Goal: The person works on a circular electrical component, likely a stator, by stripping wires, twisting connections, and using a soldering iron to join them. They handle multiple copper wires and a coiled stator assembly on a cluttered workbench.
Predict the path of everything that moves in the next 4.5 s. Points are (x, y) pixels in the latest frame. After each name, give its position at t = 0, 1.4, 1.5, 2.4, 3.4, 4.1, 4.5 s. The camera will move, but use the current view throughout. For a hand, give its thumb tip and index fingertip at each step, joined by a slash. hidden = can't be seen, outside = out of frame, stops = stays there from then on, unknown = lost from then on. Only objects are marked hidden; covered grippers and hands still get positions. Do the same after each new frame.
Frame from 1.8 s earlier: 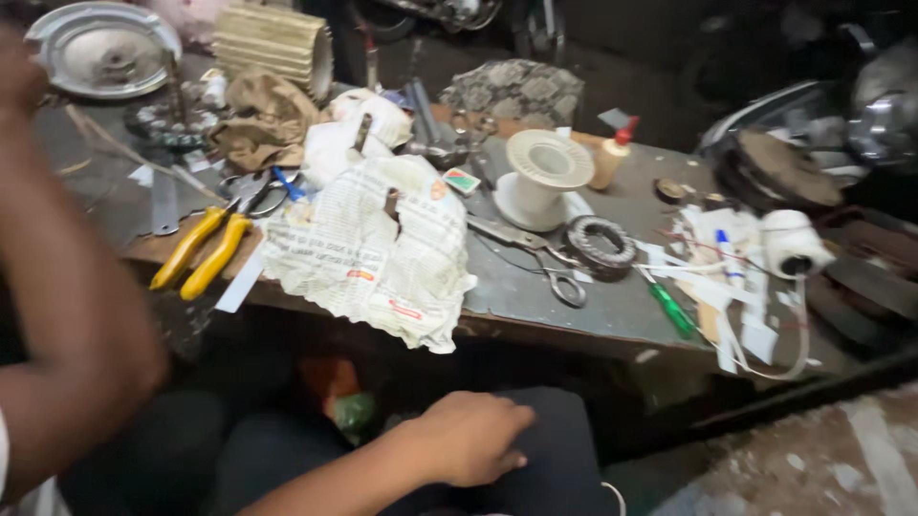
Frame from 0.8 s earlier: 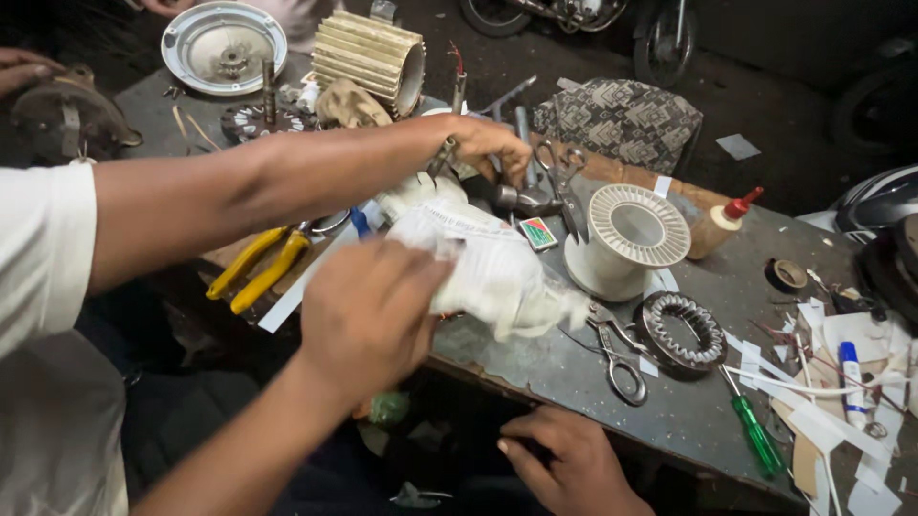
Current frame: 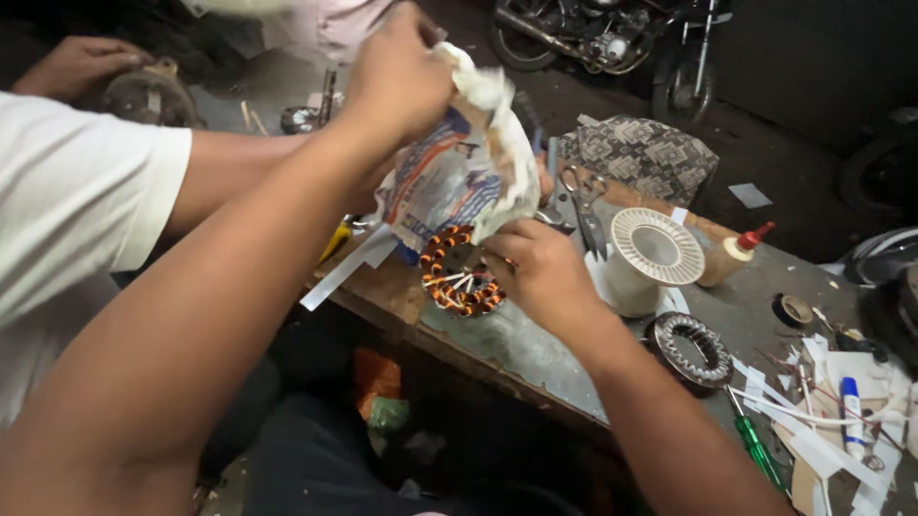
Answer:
crumpled newspaper sheet: (462, 161) (439, 187) stops
copper-wound stator with shaft: (463, 272) (473, 274) (475, 274) (475, 278) (473, 285) (475, 288) (469, 292)
left hand: (447, 56)/(429, 26) (456, 282)/(450, 272) (460, 282)/(447, 266) (454, 251)/(447, 244) (472, 258)/(457, 233) (487, 237)/(485, 226) (470, 271)/(481, 232)
right hand: (486, 263)/(479, 249) (503, 247)/(509, 227) (502, 247)/(504, 229) (482, 262)/(484, 243) (485, 261)/(489, 245) (497, 253)/(497, 238) (490, 254)/(498, 238)

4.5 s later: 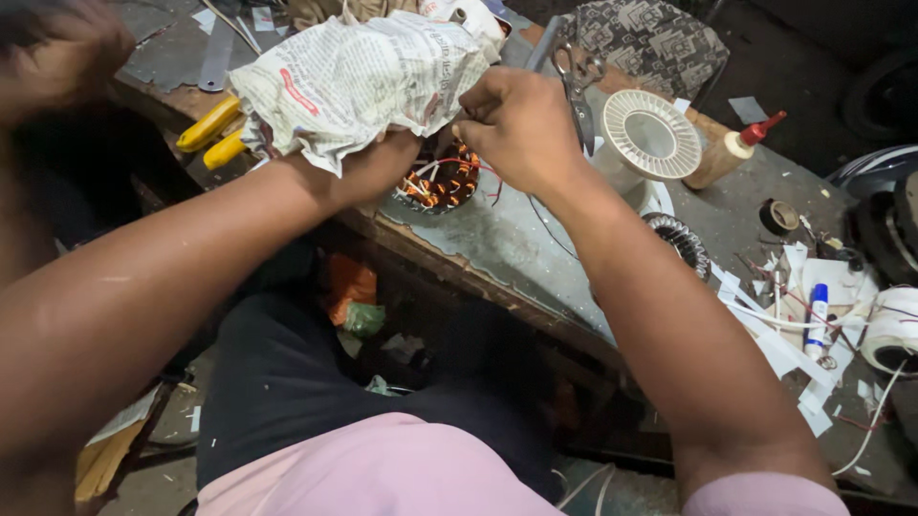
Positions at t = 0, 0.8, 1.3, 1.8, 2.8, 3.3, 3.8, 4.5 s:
crumpled newspaper sheet: (366, 83) (366, 83) (366, 83) outside (363, 101) (369, 129) stops
copper-wound stator with shaft: (435, 172) (439, 175) (438, 175) (429, 150) (491, 169) (517, 233) (520, 247) (518, 253)
left hand: (436, 147)/(450, 99) (437, 143)/(449, 110) (441, 134)/(457, 84) (453, 11)/(433, 31) (393, 149)/(399, 123) (445, 209)/(463, 187) (526, 234)/(540, 206) (522, 222)/(547, 207)
right hand: (460, 127)/(471, 108) (468, 129)/(473, 116) (458, 138)/(466, 115) (456, 128)/(481, 77) (527, 139)/(519, 123) (566, 206)/(545, 193) (557, 242)/(570, 217) (541, 246)/(551, 233)

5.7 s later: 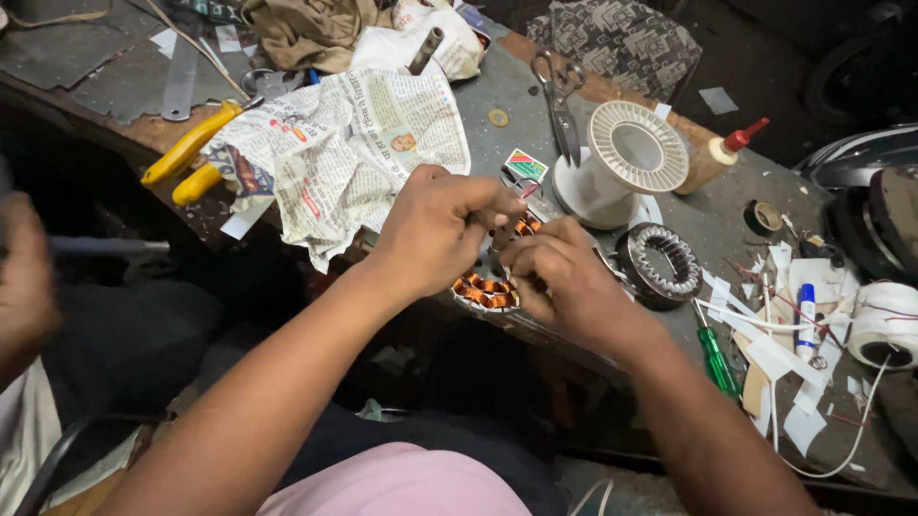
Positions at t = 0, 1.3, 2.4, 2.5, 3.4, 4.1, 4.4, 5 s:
left hand: (482, 218)/(511, 212) (477, 214)/(500, 206) (470, 218)/(496, 211) (473, 217)/(497, 210) (477, 217)/(497, 212) (477, 216)/(497, 211) (473, 219)/(498, 210) (471, 222)/(491, 218)
right hand: (517, 285)/(522, 272) (509, 273)/(518, 258) (505, 294)/(502, 268) (500, 288)/(499, 269) (502, 262)/(509, 255) (492, 284)/(497, 267) (494, 263)/(502, 252) (497, 275)/(496, 261)

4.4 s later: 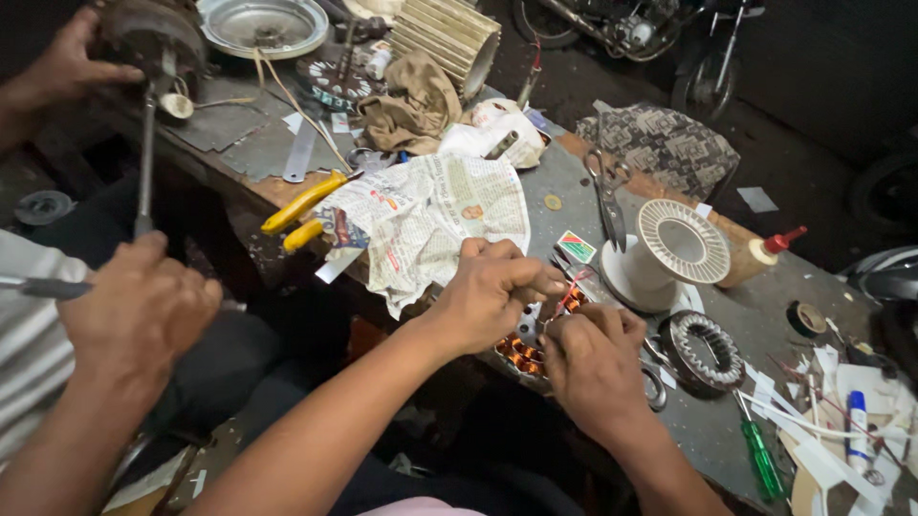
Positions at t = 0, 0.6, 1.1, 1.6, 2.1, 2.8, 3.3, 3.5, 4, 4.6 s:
copper-wound stator with shaft: (541, 334) (540, 334) (543, 335) (543, 337) (550, 336) (550, 339) (558, 343) stops
left hand: (532, 295)/(556, 290) (530, 297)/(550, 296) (529, 296)/(550, 296) (531, 299)/(556, 297) (529, 297)/(550, 296) (547, 308)/(570, 295) (560, 323)/(580, 309) (567, 334)/(580, 331) (560, 326)/(585, 310) (564, 327)/(585, 318)
right hand: (546, 337)/(555, 328) (548, 348)/(549, 336) (570, 343)/(570, 329) (574, 336)/(574, 331) (540, 411)/(542, 398) (551, 347)/(563, 333) (558, 344)/(572, 334) (566, 350)/(585, 336) (563, 347)/(573, 335) (570, 339)/(584, 337)

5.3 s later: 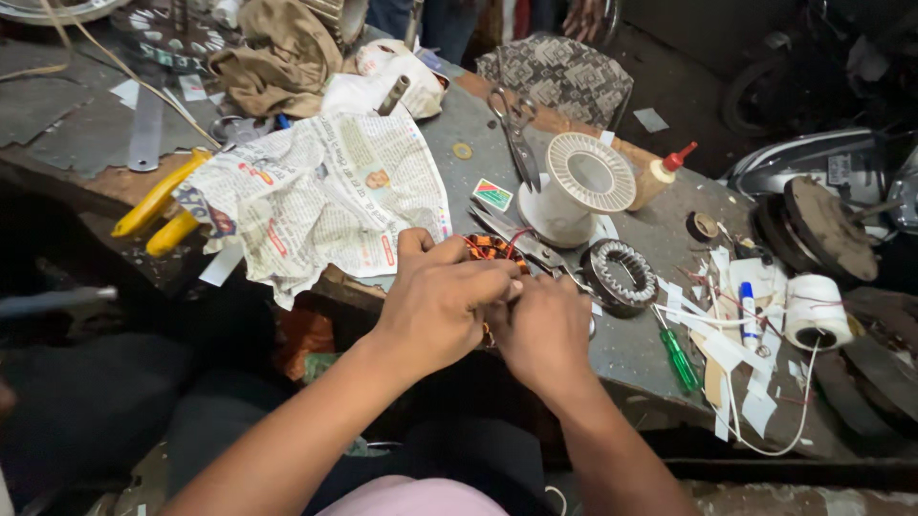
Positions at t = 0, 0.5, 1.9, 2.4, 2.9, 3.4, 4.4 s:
left hand: (487, 304)/(507, 292) (487, 305)/(511, 287) (473, 270)/(506, 250) (486, 280)/(515, 267) (505, 301)/(520, 292) (496, 302)/(512, 302) (488, 283)/(515, 276)
right hand: (497, 303)/(515, 298) (507, 321)/(513, 292) (526, 308)/(519, 300) (527, 288)/(529, 279) (525, 299)/(524, 294) (539, 339)/(530, 330) (499, 315)/(507, 303)

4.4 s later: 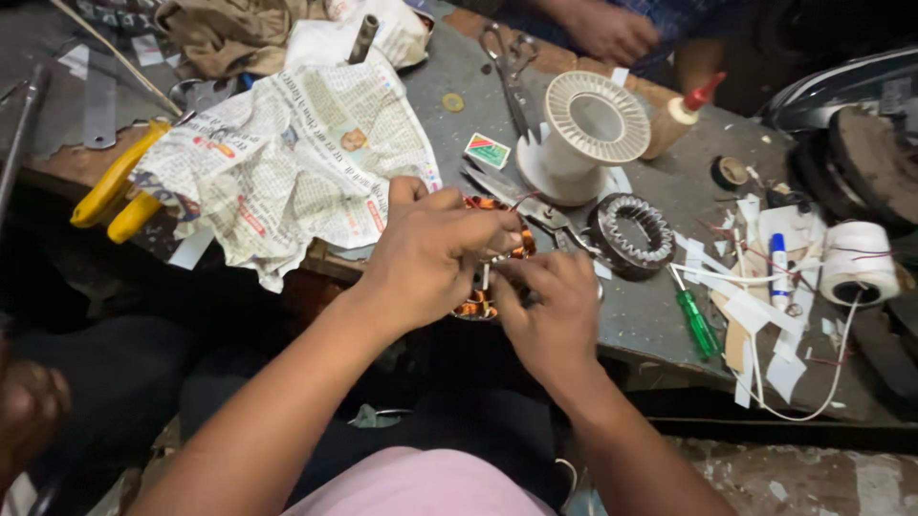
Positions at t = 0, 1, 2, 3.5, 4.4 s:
left hand: (479, 250)/(508, 242) (480, 239)/(508, 218) (504, 244)/(515, 232) (498, 261)/(521, 247) (495, 257)/(521, 243)
right hand: (496, 283)/(504, 270) (495, 266)/(507, 234) (500, 266)/(515, 251) (501, 284)/(516, 275) (504, 298)/(503, 287)

